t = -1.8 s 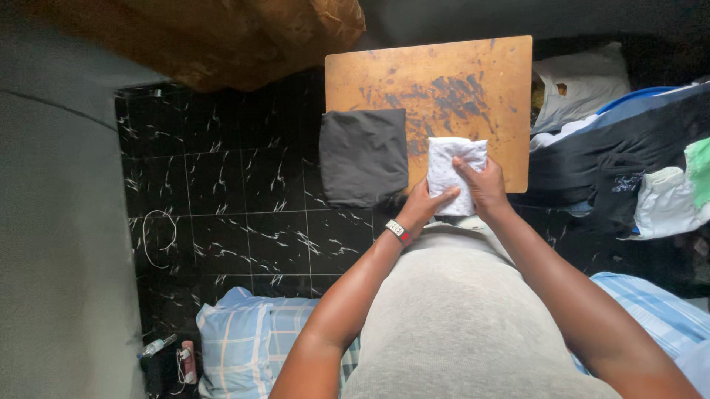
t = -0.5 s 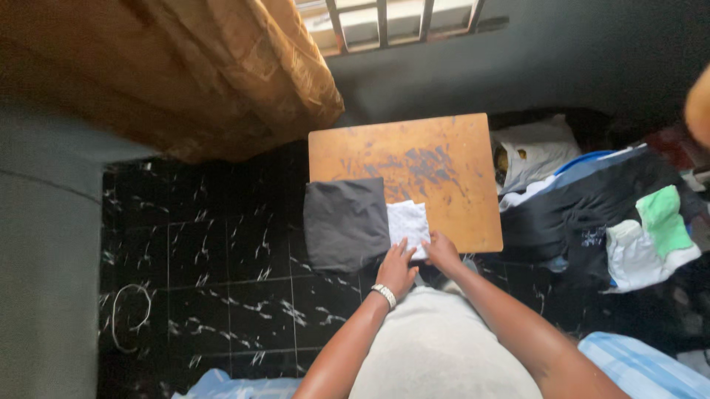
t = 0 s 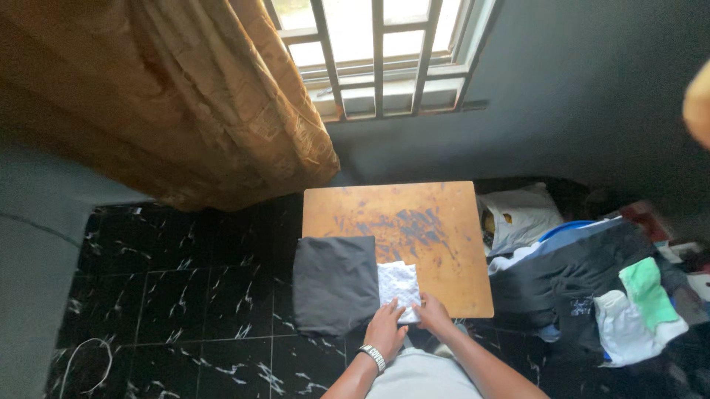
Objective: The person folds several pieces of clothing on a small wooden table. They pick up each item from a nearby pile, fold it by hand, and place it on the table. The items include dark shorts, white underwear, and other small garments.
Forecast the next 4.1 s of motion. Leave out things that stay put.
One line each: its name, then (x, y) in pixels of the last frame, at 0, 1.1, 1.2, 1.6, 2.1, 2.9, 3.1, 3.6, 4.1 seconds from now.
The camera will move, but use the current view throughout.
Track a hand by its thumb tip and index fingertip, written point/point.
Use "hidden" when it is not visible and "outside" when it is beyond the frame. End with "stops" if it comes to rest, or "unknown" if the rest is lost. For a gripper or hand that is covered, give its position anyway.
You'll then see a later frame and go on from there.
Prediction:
white underwear: (616, 318) (616, 318) (616, 318) (616, 318) (616, 318) (621, 307) (618, 303) (628, 319) (693, 377)
left hand: (405, 332)/(403, 310) (408, 322)/(407, 302) (408, 320)/(408, 302) (408, 322)/(407, 304) (452, 324)/(445, 314) (551, 319)/(543, 316) (549, 319)/(538, 317) (555, 315)/(545, 309) (584, 343)/(575, 326)
right hand: (410, 305)/(413, 297) (420, 300)/(423, 291) (424, 295)/(426, 286) (444, 298)/(444, 293) (523, 332)/(525, 326) (620, 306)/(626, 287) (617, 301)/(616, 277) (629, 328)/(629, 315) (692, 384)/(704, 376)

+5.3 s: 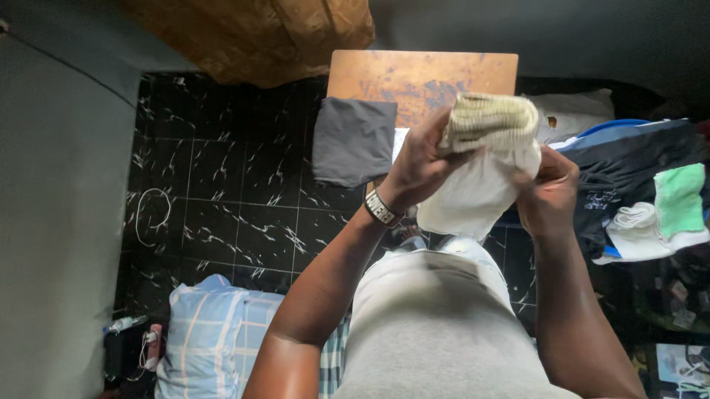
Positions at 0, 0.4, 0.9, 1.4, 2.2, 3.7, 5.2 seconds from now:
white underwear: (484, 164) (508, 150) (472, 177) (437, 177) (382, 200) (413, 173) (418, 168)
left hand: (480, 152)/(481, 107) (512, 129)/(506, 78) (446, 124)/(444, 121) (386, 159)/(435, 153) (345, 193)/(370, 178) (405, 171)/(408, 165) (423, 175)/(410, 168)
right hand: (507, 167)/(502, 143) (504, 162)/(474, 141) (501, 178)/(480, 158) (407, 191)/(408, 168) (384, 273)/(380, 257) (445, 169)/(433, 157) (430, 177)/(435, 165)

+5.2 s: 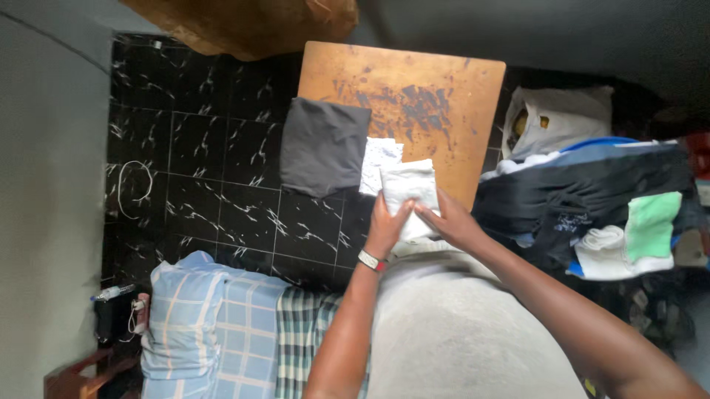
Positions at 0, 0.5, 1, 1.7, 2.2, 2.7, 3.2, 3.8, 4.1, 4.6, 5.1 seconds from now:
white underwear: (410, 195) (414, 178) (420, 181) (423, 176) (423, 169) stops
cream underwear: (603, 252) (603, 252) (603, 252) (603, 252) (603, 252) (603, 252) (603, 252) (603, 252) (603, 252) (634, 264) (658, 292)
left hand: (415, 202)/(403, 190) (410, 181)/(403, 167) (411, 192)/(399, 169) (427, 203)/(438, 168) (426, 204)/(434, 170) (428, 195)/(434, 167) (423, 190)/(429, 175) (536, 239)/(538, 230) (614, 260)/(618, 251) (643, 273)/(641, 261) (671, 276)/(675, 266)
right hand: (422, 204)/(430, 189) (430, 188)/(436, 180) (432, 197)/(442, 190) (436, 203)/(441, 194) (451, 210)/(456, 199) (471, 214)/(475, 207) (513, 246)/(514, 243) (585, 278)/(590, 276) (627, 277)/(635, 276) (625, 262)/(642, 244) (672, 285)/(678, 298)

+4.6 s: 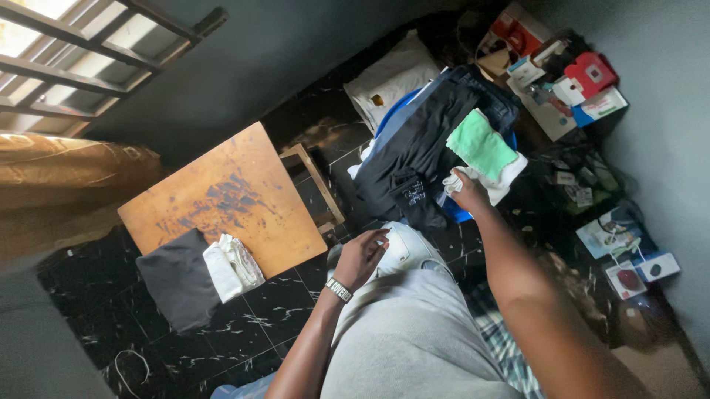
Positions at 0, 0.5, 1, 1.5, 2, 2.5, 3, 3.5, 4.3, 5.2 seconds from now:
cream underwear: (460, 184) (482, 200) (462, 229) (251, 285) outside outside outside outside outside (192, 344)
left hand: (387, 245)/(386, 232) (406, 234)/(408, 220) (438, 245)/(442, 216) (270, 303)/(245, 261) outside/(108, 398) outside outside outside outside/(138, 383) (133, 387)/(154, 357)
right hand: (447, 191)/(451, 166) (482, 191)/(495, 197) (483, 215)/(488, 208) (267, 332)/(263, 269) outside/(168, 364) outside/(123, 387) outside/(139, 394) outside (182, 380)/(179, 344) (211, 335)/(204, 310)

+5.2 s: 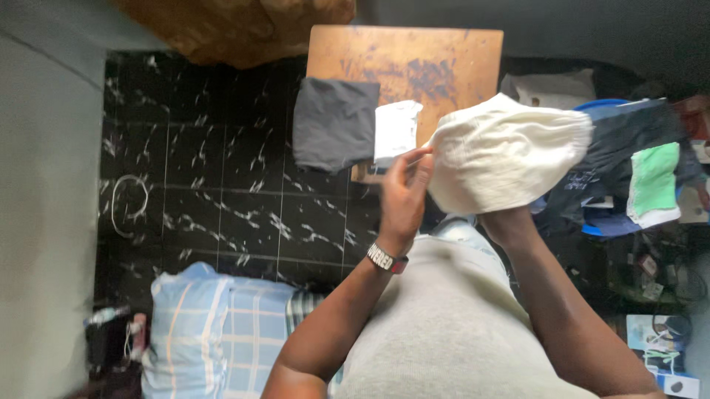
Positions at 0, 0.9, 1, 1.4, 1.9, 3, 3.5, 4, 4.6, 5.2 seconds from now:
cream underwear: (505, 154) (457, 177) (447, 176) (424, 180) (464, 155) (424, 180) (440, 169) (425, 156) (414, 154) (420, 153)
left hand: (433, 155)/(437, 149) (417, 164)/(424, 159) (411, 161)/(419, 158) (420, 156)/(430, 159) (431, 176)/(428, 177) (416, 177)/(407, 162) (440, 182)/(429, 158) (433, 171)/(425, 154) (412, 147)/(408, 136) (408, 157)/(398, 150)
right hand: (504, 163)/(480, 144) (430, 214)/(425, 186) (438, 220)/(440, 197) (434, 223)/(455, 163) (500, 163)/(482, 150) (427, 169)/(424, 156) (433, 160)/(431, 152) (426, 142)/(426, 143) (423, 150)/(433, 149) (431, 155)/(441, 147)

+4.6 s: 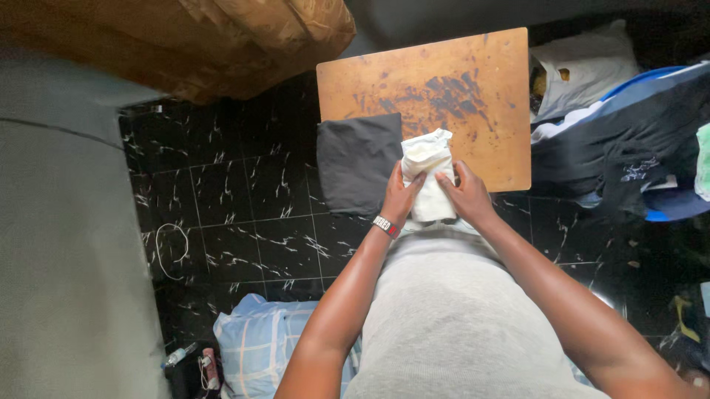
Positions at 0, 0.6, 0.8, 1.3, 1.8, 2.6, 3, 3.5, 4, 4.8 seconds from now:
left hand: (425, 175)/(419, 162) (423, 174)/(412, 167) (421, 172)/(412, 168) (437, 205)/(435, 159) (443, 198)/(436, 162) (437, 197)/(430, 162) (426, 186)/(411, 164) (420, 190)/(410, 184) (417, 181)/(404, 179) (495, 207)/(495, 196)
right hand: (438, 176)/(447, 170) (447, 174)/(456, 163) (448, 171)/(455, 162) (442, 177)/(450, 166) (442, 177)/(451, 168) (443, 178)/(453, 172) (444, 178)/(458, 170) (439, 184)/(454, 167) (455, 176)/(470, 163) (538, 219)/(547, 215)

